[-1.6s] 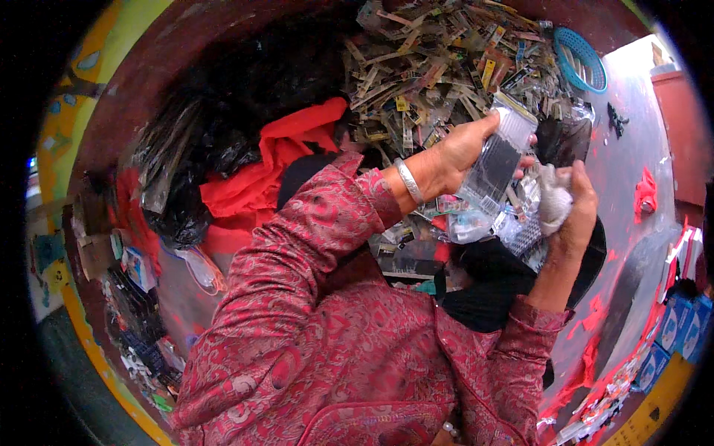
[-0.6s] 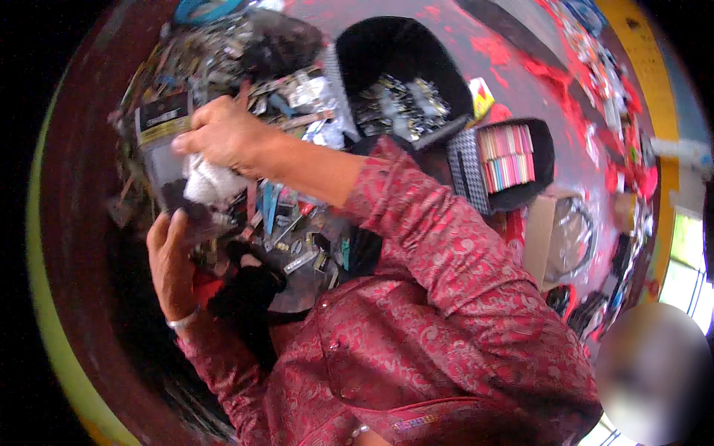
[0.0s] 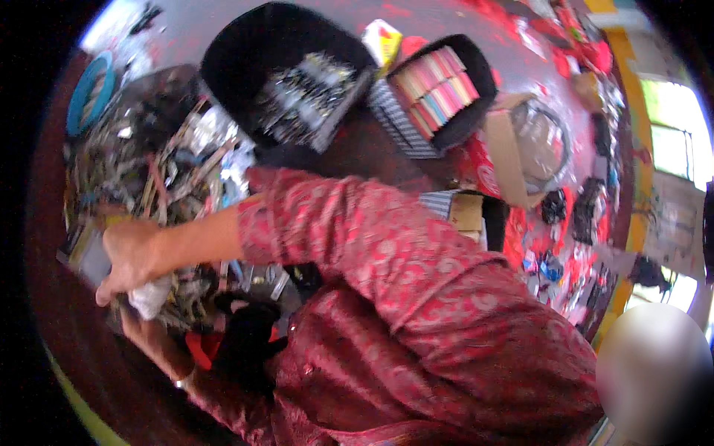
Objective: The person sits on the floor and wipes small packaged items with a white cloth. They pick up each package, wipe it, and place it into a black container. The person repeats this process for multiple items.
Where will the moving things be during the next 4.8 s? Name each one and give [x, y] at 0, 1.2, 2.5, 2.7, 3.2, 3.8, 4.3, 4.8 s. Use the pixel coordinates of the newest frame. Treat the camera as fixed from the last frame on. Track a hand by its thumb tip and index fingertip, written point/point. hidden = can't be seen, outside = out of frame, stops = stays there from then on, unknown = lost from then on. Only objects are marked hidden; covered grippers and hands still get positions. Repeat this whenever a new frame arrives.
white cloth: [150, 297] [285, 104] hidden hidden hidden [206, 161] [227, 150] [230, 153]
clear pack of black pen refills: [91, 254] [276, 88] hidden hidden hidden hidden hidden hidden
left hand: [143, 297]/[131, 283] [189, 287]/[174, 263] [229, 324]/[219, 318] [224, 321]/[212, 313] [226, 316]/[213, 305] [225, 314]/[211, 300] [222, 303]/[210, 289] [225, 300]/[212, 285]
right hand: [114, 306]/[132, 264] [273, 94]/[283, 91] [198, 227]/[192, 221] [202, 248]/[185, 237] [194, 251]/[187, 247] [190, 176]/[194, 169] [206, 164]/[213, 160] [209, 163]/[211, 159]

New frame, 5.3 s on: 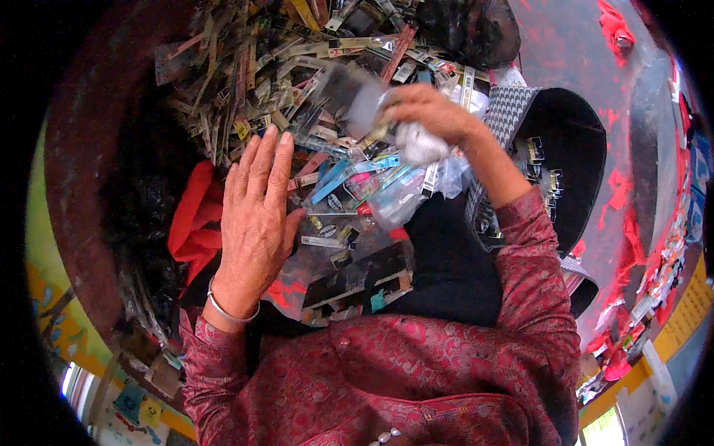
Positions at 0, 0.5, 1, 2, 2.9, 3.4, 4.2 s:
white cloth: [419, 143] [396, 149] [419, 136] [453, 119] [432, 126] [430, 134] [427, 143]
clear pack of black pen refills: [348, 103] [271, 181] [254, 190] [282, 178] [281, 171] [269, 170] [275, 160]
clear plastic wrapper: hidden hidden [365, 87] [422, 85] [380, 87] [345, 77] [401, 105]
left hand: [292, 209]/[292, 142] [272, 197]/[278, 166] [270, 195]/[282, 172] [290, 180]/[309, 169] [298, 181]/[310, 161] [280, 158]/[299, 148] [271, 150]/[302, 136]
right hand: [390, 118]/[378, 119] [367, 130]/[368, 133] [391, 110]/[395, 104] [437, 100]/[434, 100] [414, 102]/[408, 96] [395, 94]/[390, 85] [411, 124]/[409, 126]

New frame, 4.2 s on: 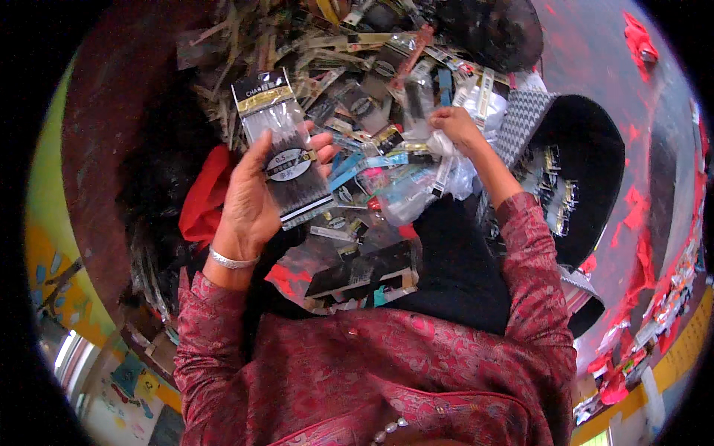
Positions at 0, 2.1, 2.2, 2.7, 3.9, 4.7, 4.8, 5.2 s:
white cloth: [443, 143] [312, 273] [331, 261] [378, 270] [529, 93] [509, 62] [539, 106] [330, 216]
clear pack of black pen refills: [282, 148] [172, 216] [171, 215] [253, 218] [254, 233] [247, 229] [218, 222] [260, 205]
clear pack of black pen refills: [361, 107] [312, 126] [312, 119] [359, 152] [347, 167] [351, 164] [339, 146] [334, 134]
left hand: [279, 138]/[311, 127] [210, 293]/[252, 200] [214, 295]/[254, 201] [284, 319]/[320, 250] [279, 292]/[297, 203] [284, 298]/[303, 207] [262, 297]/[279, 196] [275, 254]/[272, 149]
right hand: [427, 122]/[426, 124] [292, 194]/[234, 171] [302, 183]/[280, 137] [303, 208]/[328, 189] [594, 57]/[593, 60] [549, 43]/[532, 26] [566, 68]/[530, 38] [251, 157]/[264, 127]

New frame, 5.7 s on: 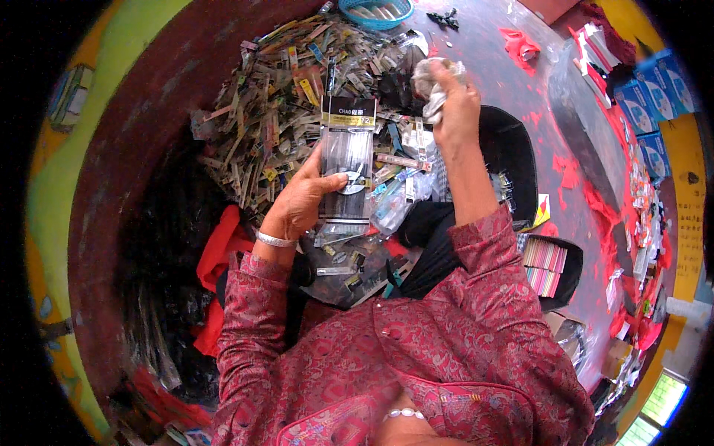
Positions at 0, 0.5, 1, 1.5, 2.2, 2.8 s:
white cloth: [433, 85] [411, 117] [382, 153] [384, 132] [334, 150] [327, 130]
clear pack of black pen refills: [341, 159] [338, 159] [348, 173] [355, 167] [333, 148] [331, 148]
clear pack of black pen refills: [349, 161] [344, 157] [353, 171] [351, 164] [329, 145] [327, 145]
left hand: [348, 175]/[346, 142] [341, 171]/[352, 138] [339, 181]/[364, 170] [343, 169]/[373, 155] [331, 172]/[336, 148] [330, 180]/[335, 146]
right hand: [416, 73]/[415, 70] [401, 87]/[389, 92] [370, 130]/[332, 121] [360, 113]/[366, 118] [331, 164]/[324, 147] [334, 150]/[327, 130]

